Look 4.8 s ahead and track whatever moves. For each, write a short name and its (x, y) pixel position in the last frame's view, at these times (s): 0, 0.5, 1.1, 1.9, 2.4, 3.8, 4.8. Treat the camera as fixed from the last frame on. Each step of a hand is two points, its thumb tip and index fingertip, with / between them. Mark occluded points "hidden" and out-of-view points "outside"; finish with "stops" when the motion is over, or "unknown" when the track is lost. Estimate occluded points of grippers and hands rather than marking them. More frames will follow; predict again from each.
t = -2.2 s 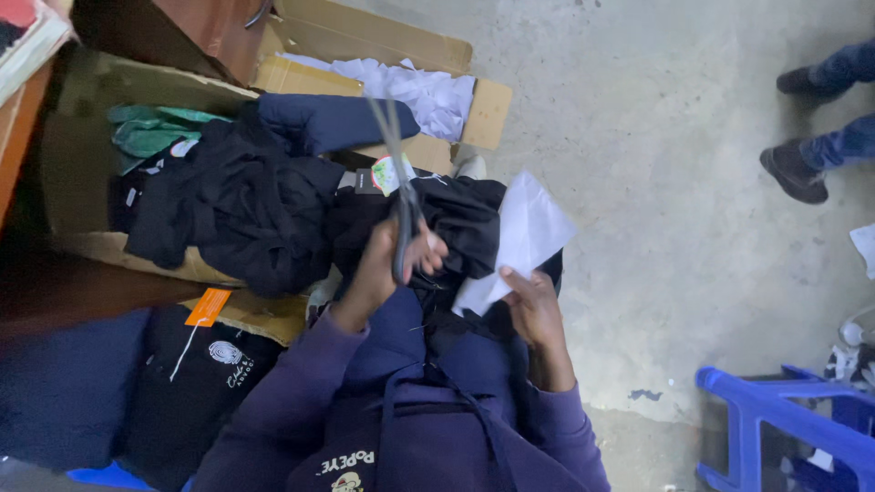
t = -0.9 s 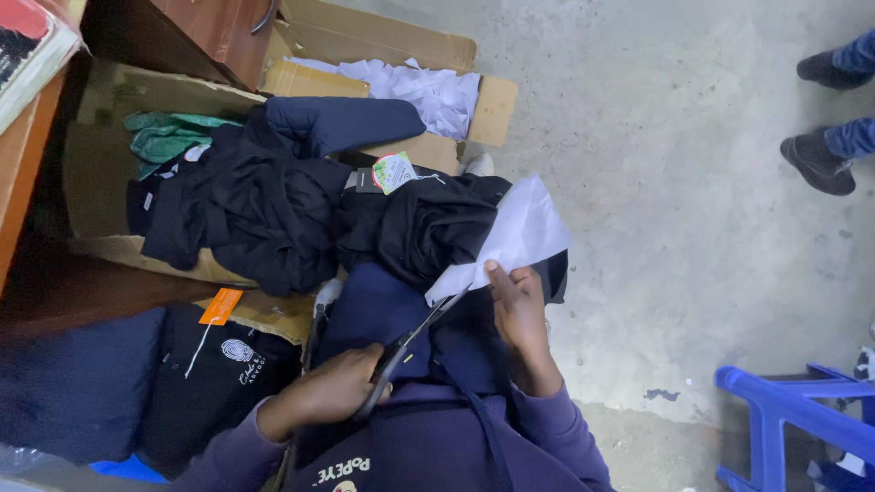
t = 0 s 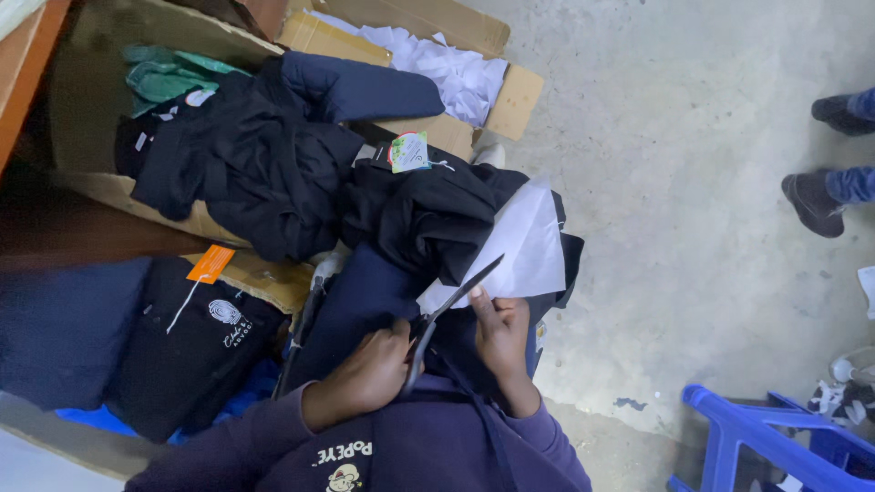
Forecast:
large black-handled scissors: (435, 314) (441, 309) (450, 282) (412, 293) (419, 320) (427, 310) (425, 307)
white embroidery backing sheet: (520, 253) (513, 261) (497, 267) (519, 275) (553, 261) (515, 276) (484, 296)
left hand: (420, 369)/(409, 353) (427, 368)/(422, 356) (439, 344)/(426, 329) (351, 313)/(352, 303) (388, 366)/(381, 349) (386, 367)/(383, 353) (402, 363)/(393, 350)
right hand: (474, 294)/(501, 341) (464, 306)/(493, 348) (460, 307)/(455, 297) (503, 296)/(514, 264) (542, 279)/(538, 268) (497, 302)/(487, 292) (497, 316)/(497, 313)

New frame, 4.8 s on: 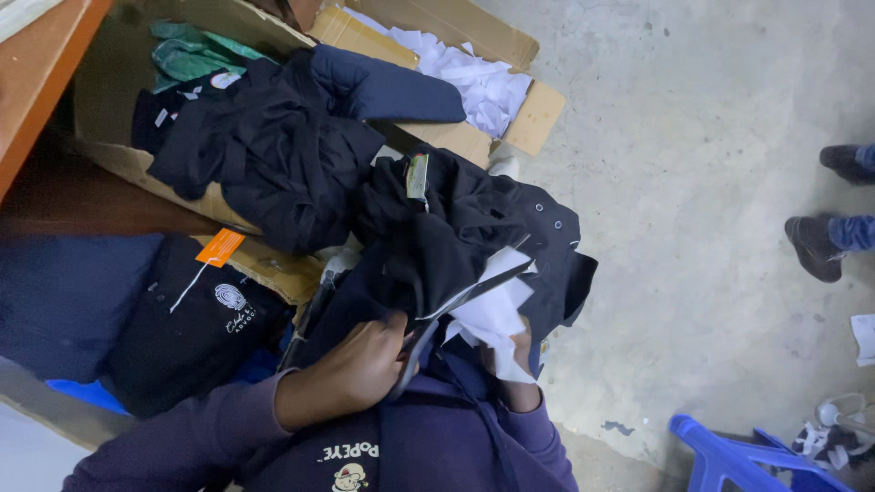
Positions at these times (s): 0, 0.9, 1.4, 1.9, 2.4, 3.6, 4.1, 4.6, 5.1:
large black-handled scissors: (440, 313) (397, 311) (407, 330) (444, 257) (463, 268) (437, 317) (437, 315) (416, 308) (390, 340)
white embroidery backing sheet: (492, 307) (490, 312) (517, 299) (507, 292) (495, 293) (501, 312) (491, 315) (499, 319) (510, 324)
left hand: (412, 367)/(405, 353) (342, 313)/(345, 313) (374, 375)/(367, 359) (464, 320)/(465, 296) (468, 302)/(458, 285) (389, 377)/(385, 354) (390, 364)/(384, 354) (354, 324)/(360, 316) (336, 379)/(347, 366)
right hand: (504, 328)/(504, 325) (492, 259)/(467, 243) (518, 294)/(513, 304) (496, 305)/(496, 311) (480, 299)/(484, 317) (493, 311)/(507, 305) (473, 320)/(479, 316) (569, 305)/(513, 285) (515, 309)/(513, 310)

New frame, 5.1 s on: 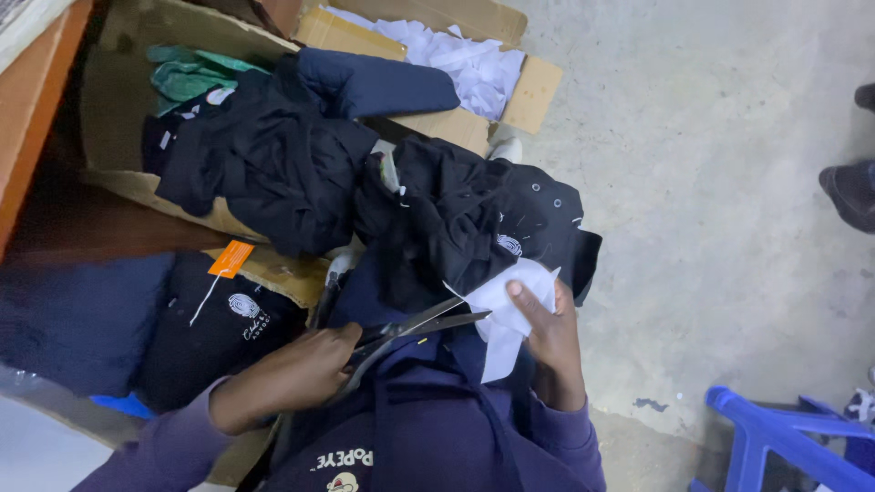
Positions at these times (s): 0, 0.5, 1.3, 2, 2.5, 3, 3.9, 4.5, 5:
large black-handled scissors: (394, 333) (409, 322) (425, 310) (452, 201) (227, 111) (333, 144) (371, 201) (388, 189) (427, 202)
black polo shirt: (435, 221) (433, 219) (440, 217) (449, 213) (298, 180) (283, 172) stops
white embroidery backing sheet: (509, 307) (494, 320) (475, 331) (441, 344) (544, 295) (494, 91) hidden hidden hidden
black polo shirt: (544, 230) (544, 230) (544, 230) (544, 230) (544, 230) (544, 230) (544, 230) (453, 99) hidden
left hand: (343, 375)/(354, 362) (363, 367)/(364, 357) (384, 356)/(379, 338) (461, 265)/(424, 221) (232, 185)/(212, 157) (356, 188)/(350, 192) (398, 225)/(387, 228) (407, 231)/(393, 229) (460, 271)/(422, 232)
right hand: (512, 291)/(512, 293) (491, 310)/(501, 277) (469, 318)/(473, 315) (431, 328)/(423, 319) (538, 282)/(538, 265) (491, 76)/(493, 70) (451, 111)/(478, 93) (553, 245)/(551, 227) (484, 243)/(476, 262)

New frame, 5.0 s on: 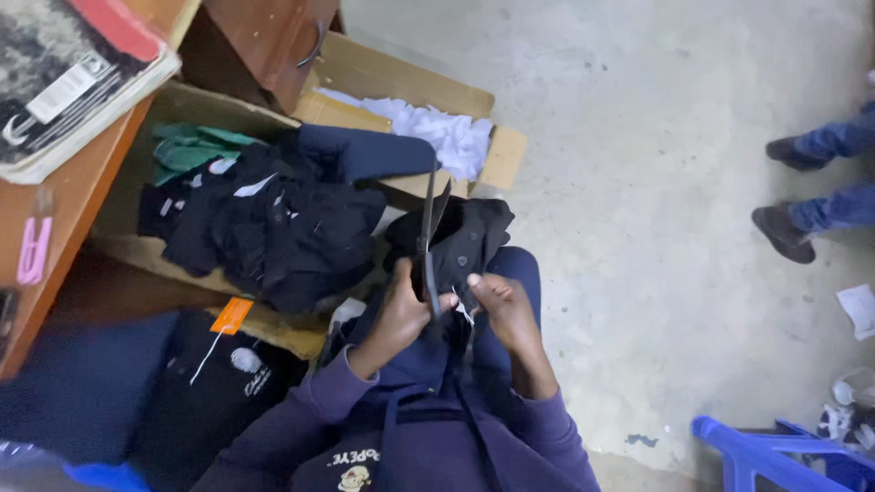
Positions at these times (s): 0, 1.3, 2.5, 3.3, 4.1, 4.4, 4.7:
large black-handled scissors: (427, 249) (518, 286) (467, 291) (405, 236) (454, 280) (428, 221) (440, 214)
black polo shirt: (458, 246) (464, 256) (424, 264) (445, 290) (453, 262) (446, 255) (454, 253)
white embroidery backing sheet: hidden (525, 341) (485, 248) (481, 258) (503, 276) (492, 282) (506, 280)
left hand: (459, 306)/(422, 276) (514, 362)/(504, 341) (478, 314)/(474, 296) (434, 296)/(430, 280) (476, 330)/(467, 314) (464, 260)/(453, 254) (451, 258)/(440, 255)
right hand: (477, 282)/(471, 299) (478, 300)/(474, 292) (522, 276)/(526, 271) (494, 339)/(490, 349) (497, 279)/(491, 280) (478, 297)/(471, 302) (498, 290)/(491, 301)

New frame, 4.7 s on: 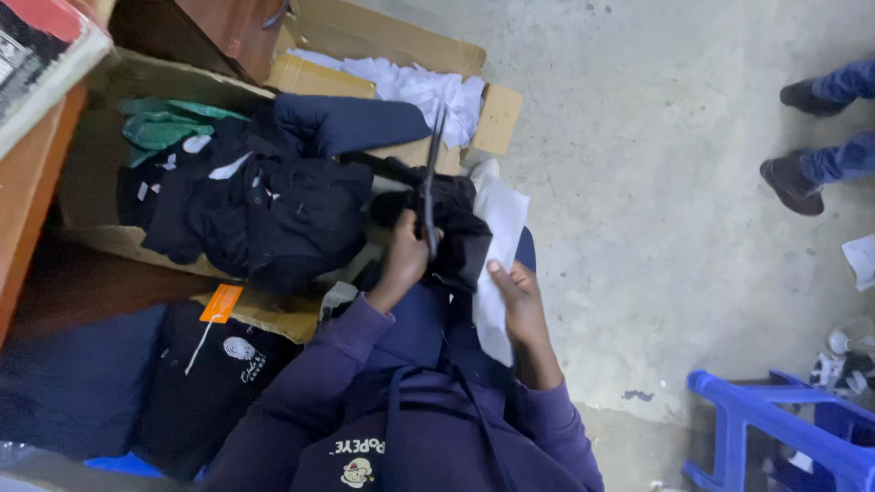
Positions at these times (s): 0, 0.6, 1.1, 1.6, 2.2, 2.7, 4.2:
large black-handled scissors: (428, 189) (459, 245) (441, 350) (437, 338) (449, 338) (460, 329) (469, 276)
black polo shirt: (444, 230) (438, 217) (461, 231) (466, 222) (466, 224) (465, 222) (450, 215)
white embroidery backing sheet: (499, 260) (501, 241) (538, 227) (540, 230) (536, 237) (533, 237) (496, 247)
left hand: (441, 236)/(430, 232) (480, 299)/(471, 286) (426, 402)/(408, 402) (422, 394)/(406, 397) (447, 385)/(423, 386) (454, 377)/(436, 382) (464, 328)/(453, 320)
right hand: (490, 270)/(483, 281) (483, 277)/(487, 281) (539, 246)/(531, 251) (544, 244)/(538, 242) (538, 250)/(533, 258) (535, 261)/(527, 270) (490, 297)/(483, 300)

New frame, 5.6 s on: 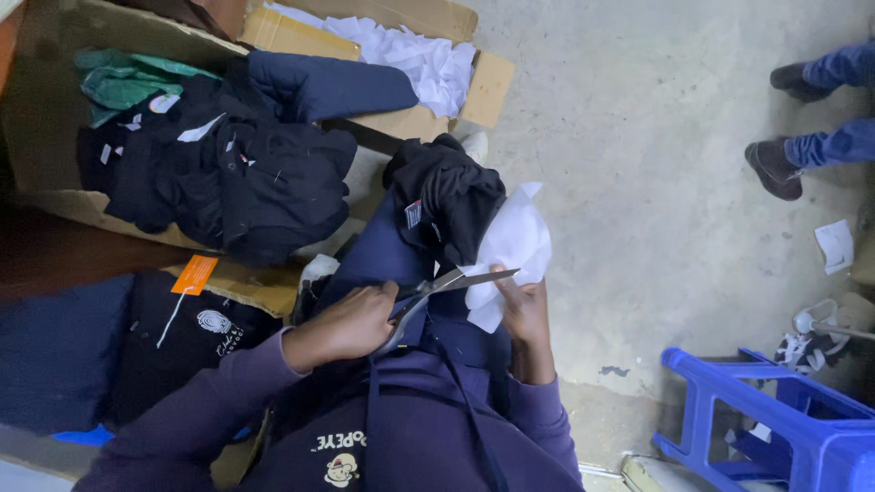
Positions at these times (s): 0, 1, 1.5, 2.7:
white embroidery backing sheet: (511, 253) (481, 275) (478, 277) (515, 272)
left hand: (395, 330)/(392, 317) (402, 333)/(399, 324) (410, 328)/(408, 320) (390, 352)/(386, 334)
right hand: (495, 277)/(507, 259) (449, 313)/(455, 301) (452, 311)/(453, 298) (484, 291)/(499, 276)

